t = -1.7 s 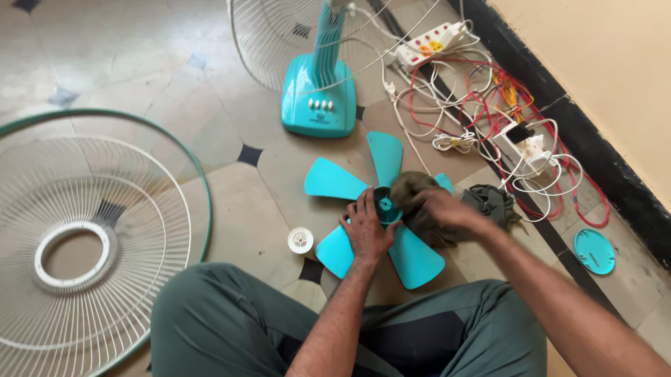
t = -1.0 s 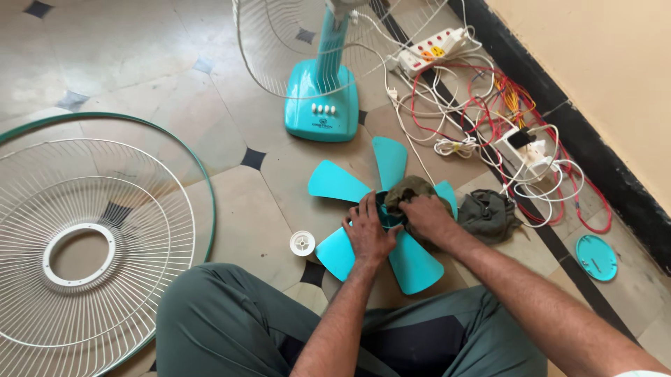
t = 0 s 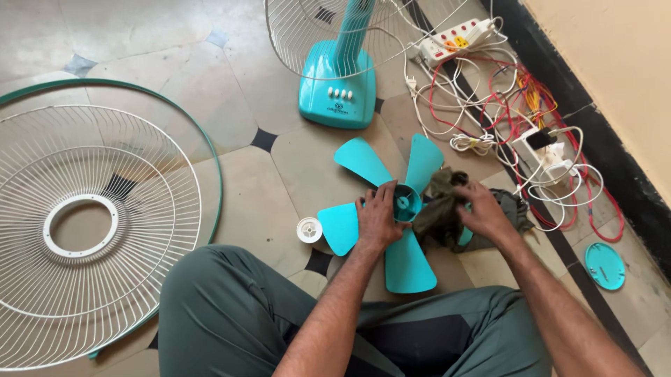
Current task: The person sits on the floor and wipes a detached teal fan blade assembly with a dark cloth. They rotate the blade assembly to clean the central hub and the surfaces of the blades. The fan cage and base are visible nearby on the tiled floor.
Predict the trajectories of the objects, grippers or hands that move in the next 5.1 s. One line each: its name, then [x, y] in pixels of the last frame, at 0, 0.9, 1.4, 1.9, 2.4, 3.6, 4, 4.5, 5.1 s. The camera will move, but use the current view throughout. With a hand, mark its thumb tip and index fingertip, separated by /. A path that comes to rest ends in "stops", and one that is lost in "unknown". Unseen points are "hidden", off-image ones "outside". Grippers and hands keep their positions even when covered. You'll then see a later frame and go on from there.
teal fan blade assembly: [403, 203] [419, 205] [397, 203] [401, 199] [402, 201] [402, 209] [402, 207] stops
dark olive cloth: [440, 209] [427, 220] [410, 224] [426, 210] [418, 216] [417, 222] [419, 220] [418, 220] [448, 216]
left hand: [408, 227]/[394, 181] [325, 203]/[325, 190] [389, 230]/[385, 186] [401, 220]/[400, 177] [399, 226]/[398, 179] [396, 231]/[403, 185] [397, 232]/[403, 185] stops
right hand: [457, 210]/[451, 191] [434, 221]/[426, 215] [421, 224]/[414, 210] [442, 213]/[432, 195] [428, 213]/[415, 200] [424, 223]/[414, 202] [429, 218]/[414, 199] [428, 210]/[413, 194] [465, 216]/[456, 211]

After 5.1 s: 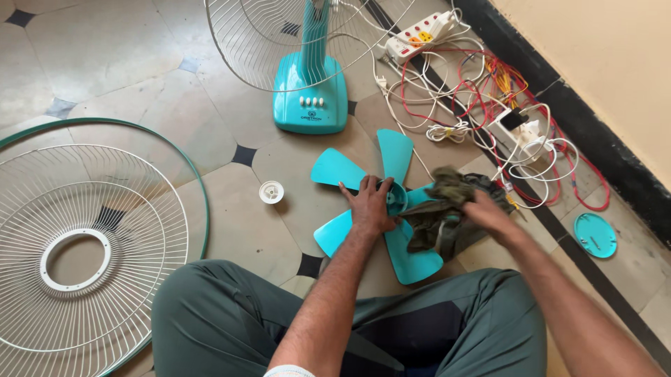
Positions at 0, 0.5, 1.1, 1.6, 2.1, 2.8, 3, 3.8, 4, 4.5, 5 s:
teal fan blade assembly: [391, 200] [389, 200] [387, 202] [385, 200] [382, 202] [386, 202] [386, 201] [382, 200] [378, 208] stops
dark olive cloth: [442, 206] [424, 197] [397, 197] [408, 196] [414, 194] [413, 191] [416, 193] [450, 195] [438, 201] [434, 192] [426, 191]
left hand: [397, 225]/[391, 181] [395, 224]/[383, 179] [391, 223]/[371, 170] [390, 223]/[369, 171] [389, 223]/[368, 173] [391, 218]/[368, 174] [392, 212]/[379, 180] [384, 221]/[381, 174] [404, 207]/[401, 163] [382, 186]/[384, 186] [396, 179]/[414, 183]
right hand: [459, 204]/[450, 200] [434, 205]/[434, 181] [408, 216]/[397, 191] [389, 212]/[386, 190] [374, 198]/[378, 188] [383, 188]/[389, 192] [375, 183]/[383, 193] [473, 174]/[456, 177] [470, 178]/[445, 179] [479, 185]/[468, 184] [455, 204]/[451, 170]

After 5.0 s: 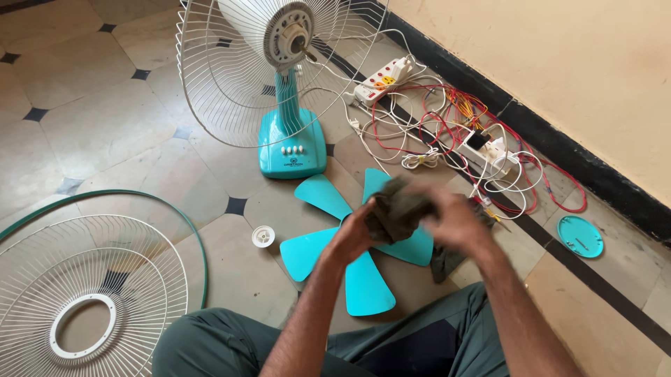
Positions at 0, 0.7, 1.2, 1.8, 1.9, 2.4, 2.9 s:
dark olive cloth: [398, 209] [439, 194] [394, 204] [405, 209] [406, 209] [405, 217] [407, 225]
left hand: [370, 203]/[389, 203] [361, 226]/[354, 203] [374, 239]/[353, 203] [375, 240]/[354, 203] [375, 241]/[355, 204] [371, 247]/[353, 204] [365, 248]/[357, 206]
right hand: [424, 218]/[415, 187] [452, 181]/[453, 165] [388, 231]/[373, 218] [387, 234]/[380, 228] [390, 234]/[380, 229] [383, 239]/[377, 230] [377, 255]/[369, 247]

